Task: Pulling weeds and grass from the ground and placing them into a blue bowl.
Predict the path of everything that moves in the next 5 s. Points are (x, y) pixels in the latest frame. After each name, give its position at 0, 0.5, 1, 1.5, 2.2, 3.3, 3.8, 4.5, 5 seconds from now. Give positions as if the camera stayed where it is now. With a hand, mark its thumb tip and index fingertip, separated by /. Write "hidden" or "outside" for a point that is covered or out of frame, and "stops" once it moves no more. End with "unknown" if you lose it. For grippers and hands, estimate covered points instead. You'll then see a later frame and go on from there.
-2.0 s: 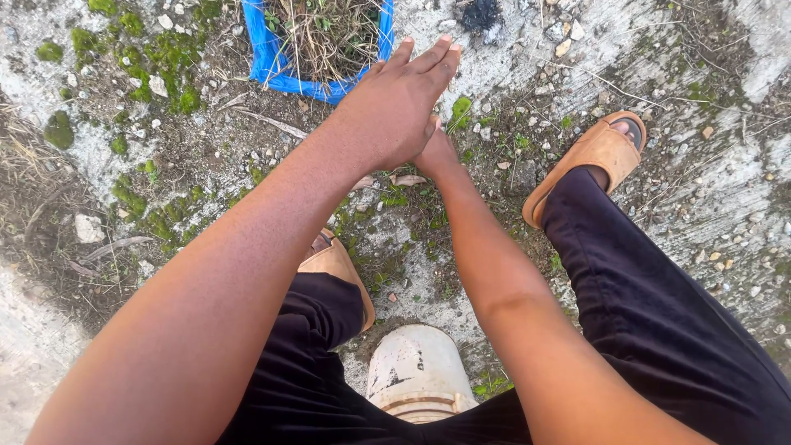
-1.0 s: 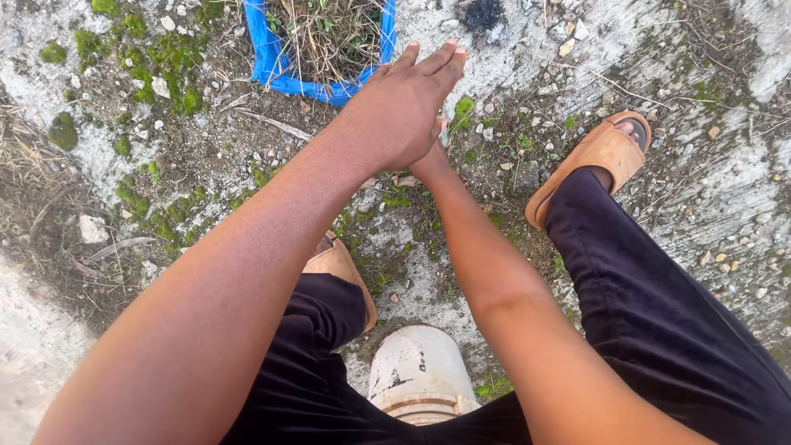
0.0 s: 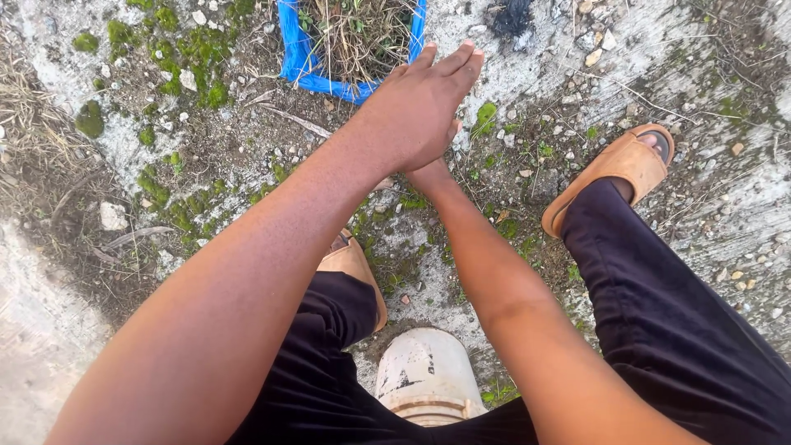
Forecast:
small handful of green weeds: hidden hidden hidden hidden hidden hidden hidden (459, 82) (427, 1)
left hand: (448, 125)/(475, 54) (452, 127)/(477, 52) (448, 121)/(477, 36) (443, 129)/(471, 33) (454, 124)/(480, 40) (462, 130)/(486, 52) (457, 128)/(481, 51) (441, 115)/(459, 29) (394, 72)/outside
right hand: (394, 154)/(397, 134) (396, 160)/(398, 142) (407, 145)/(415, 129) (434, 130)/(434, 124) (422, 159)/(429, 145) (412, 157)/(406, 145) (394, 156)/(397, 140) (441, 87)/(447, 84) (412, 17)/(425, 2)

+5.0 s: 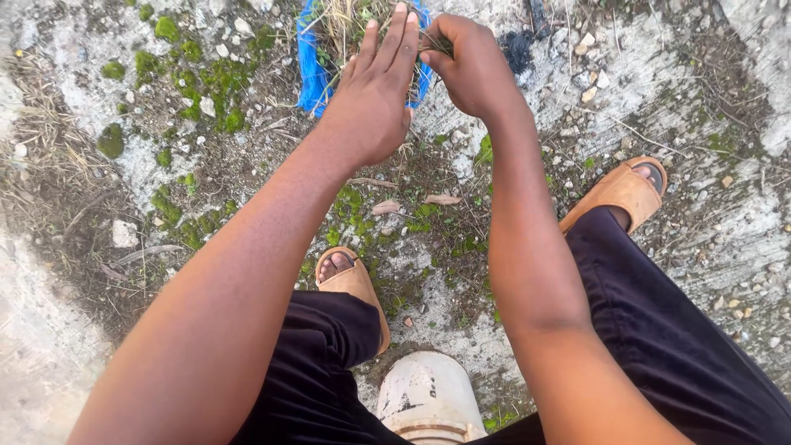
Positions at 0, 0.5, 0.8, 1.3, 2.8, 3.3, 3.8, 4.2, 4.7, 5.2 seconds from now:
small handful of green weeds: (435, 44) outside (366, 18) hidden hidden hidden hidden hidden hidden hidden
left hand: (403, 106)/(411, 18) (328, 64)/outside (314, 72)/outside (346, 67)/outside (751, 267)/outside outside outside outside outside outside
right hand: (421, 57)/(433, 45) (363, 20)/outside (367, 19)/outside (386, 32)/(393, 2) outside outside outside outside outside outside

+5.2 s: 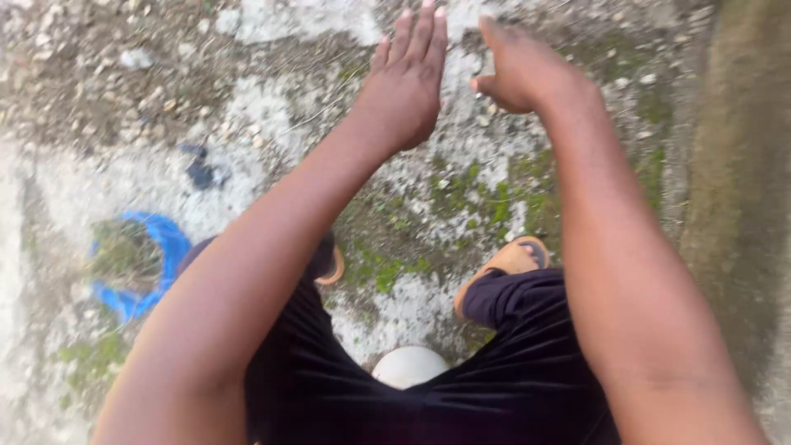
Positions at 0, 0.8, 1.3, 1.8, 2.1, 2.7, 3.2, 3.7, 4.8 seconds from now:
left hand: (416, 82)/(436, 11) (307, 55)/outside (277, 4)/outside (260, 15)/outside (296, 38)/outside (298, 127)/(278, 65) (282, 97)/(258, 39) outside outside
right hand: (479, 82)/(493, 11) (378, 63)/outside outside (386, 17)/outside (337, 33)/outside (315, 87)/outside (289, 50)/outside outside outside

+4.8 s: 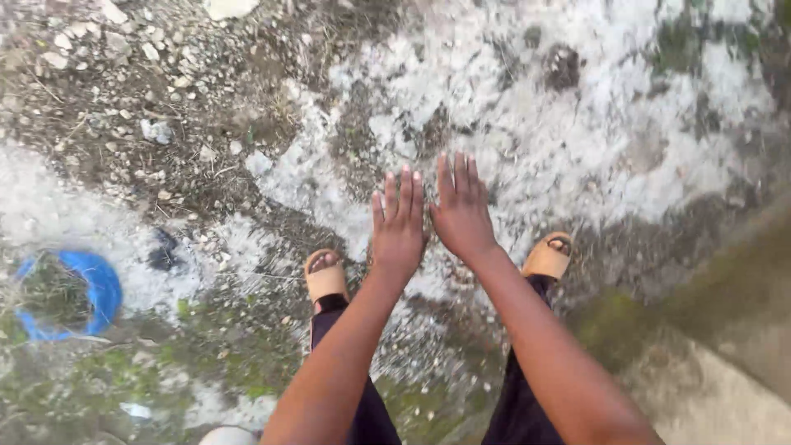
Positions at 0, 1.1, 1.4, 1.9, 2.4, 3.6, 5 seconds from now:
bunch of dry grass and weeds: (430, 133) (430, 133) (430, 133) (446, 131) (445, 124) (436, 108) (440, 127)
left hand: (424, 215)/(412, 174) (466, 195)/(434, 156) (466, 188)/(436, 151) (466, 179)/(435, 142) (461, 173)/(429, 137) (444, 166)/(414, 131) (435, 167)/(408, 131)
right hand: (428, 205)/(443, 154) (444, 153)/(444, 125) (456, 141)/(454, 131) (452, 148)/(451, 149) (441, 138)/(456, 142) (429, 121)/(448, 130) (438, 138)/(445, 143)

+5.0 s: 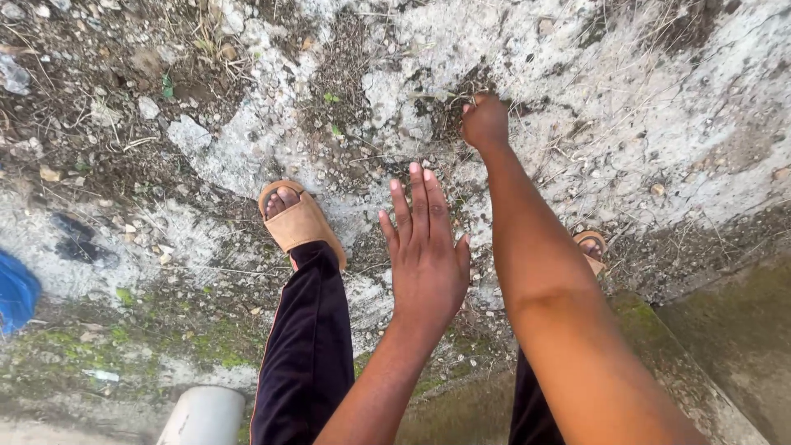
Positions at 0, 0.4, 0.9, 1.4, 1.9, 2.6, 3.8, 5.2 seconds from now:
bunch of dry grass and weeds: (470, 103) (485, 122) (460, 120) (466, 105) (467, 110) (455, 130) (320, 97) (339, 79)
left hand: (465, 238)/(426, 175) (465, 241)/(427, 177) (459, 243)/(418, 180) (463, 239)/(424, 175) (461, 240)/(419, 176) (462, 235)/(418, 169) (285, 181)/(190, 138) (310, 181)/(221, 134)
right hand: (462, 107)/(471, 116) (476, 133)/(483, 138) (465, 139)/(474, 130) (461, 113)/(484, 109) (470, 114)/(474, 112) (448, 143)/(459, 135) (346, 105)/(342, 100) (365, 71)/(367, 42)

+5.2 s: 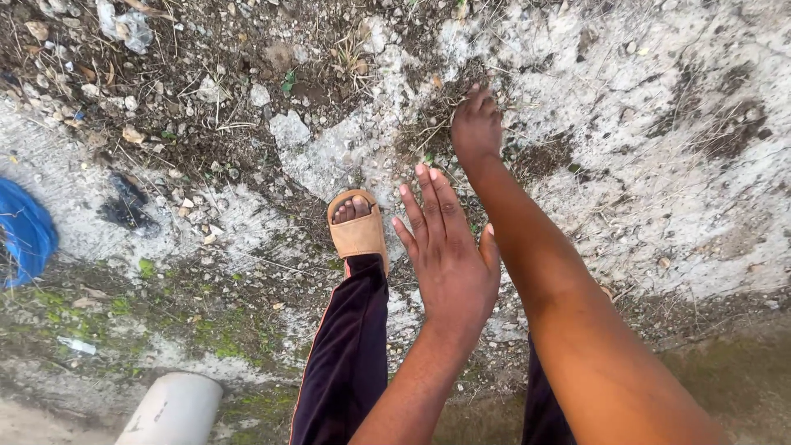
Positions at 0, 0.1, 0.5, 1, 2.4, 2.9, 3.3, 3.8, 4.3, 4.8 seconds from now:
bunch of dry grass and weeds: (450, 121) (448, 126) (443, 143) (376, 92) (415, 66) outside outside (483, 18) outside outside
left hand: (487, 228)/(431, 176) (488, 229)/(432, 177) (483, 230)/(424, 177) (428, 213)/(359, 166) (360, 108)/(267, 88) (578, 57)/outside (590, 57)/outside (592, 9)/(488, 1) (577, 7)/(478, 2) outside
right hand: (468, 118)/(476, 94) (470, 121)/(477, 104) (463, 140)/(455, 134) (391, 99)/(387, 92) (432, 79)/(432, 73) outside outside (496, 13)/(483, 7) outside outside

